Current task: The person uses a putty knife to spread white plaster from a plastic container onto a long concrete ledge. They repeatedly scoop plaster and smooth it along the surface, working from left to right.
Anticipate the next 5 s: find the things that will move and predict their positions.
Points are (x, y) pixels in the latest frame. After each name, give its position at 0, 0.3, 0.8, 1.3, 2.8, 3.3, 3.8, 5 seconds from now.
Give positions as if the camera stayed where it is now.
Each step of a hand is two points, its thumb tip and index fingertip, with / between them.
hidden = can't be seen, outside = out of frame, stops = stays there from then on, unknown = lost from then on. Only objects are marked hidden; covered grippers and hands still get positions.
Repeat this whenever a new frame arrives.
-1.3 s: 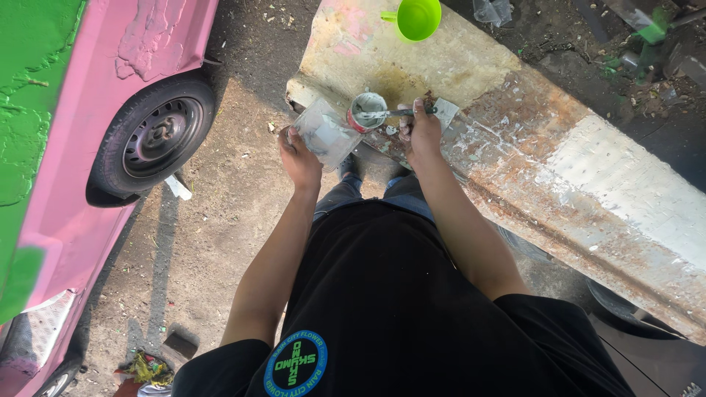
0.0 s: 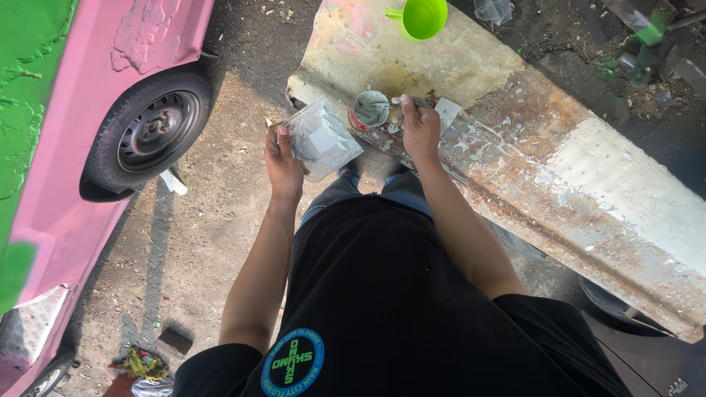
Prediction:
clear square plastic plaster container: (322, 139) (324, 129) (359, 131) (470, 148) (587, 220) (576, 219) (573, 236) (582, 241)
flat square putty scraper: (447, 112) (444, 119) (436, 120) (505, 183) (631, 240) (622, 239) (632, 241) (646, 245)
left hand: (281, 130)/(293, 127) (283, 120)/(296, 116) (332, 116)/(343, 112) (456, 144)/(461, 141) (592, 226)/(578, 211) (585, 191)/(567, 197) (586, 210)/(570, 215) (598, 219)/(574, 220)
right hand: (401, 99)/(398, 114) (429, 131)/(451, 125) (438, 130)/(449, 129) (513, 191)/(513, 180) (607, 242)/(617, 231) (603, 253)/(607, 247) (601, 259)/(609, 250) (610, 262)/(616, 254)

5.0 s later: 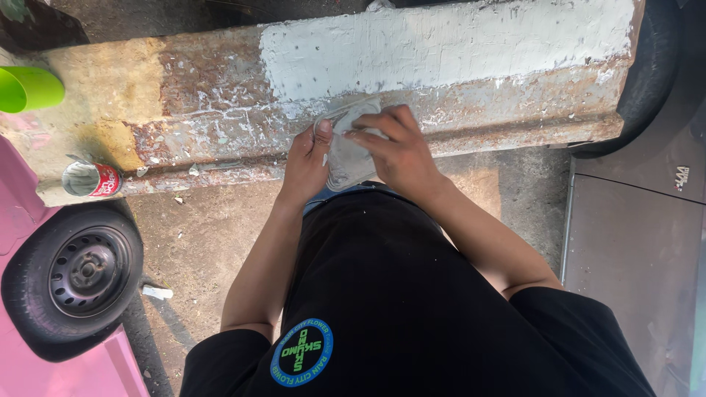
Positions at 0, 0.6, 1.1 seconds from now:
flat square putty scraper: (356, 119) (363, 136) (366, 110)
left hand: (325, 121)/(341, 128) (310, 116)/(325, 131) (315, 115)/(329, 125)
right hand: (374, 150)/(353, 144) (378, 138)/(359, 131) (385, 128)/(366, 117)

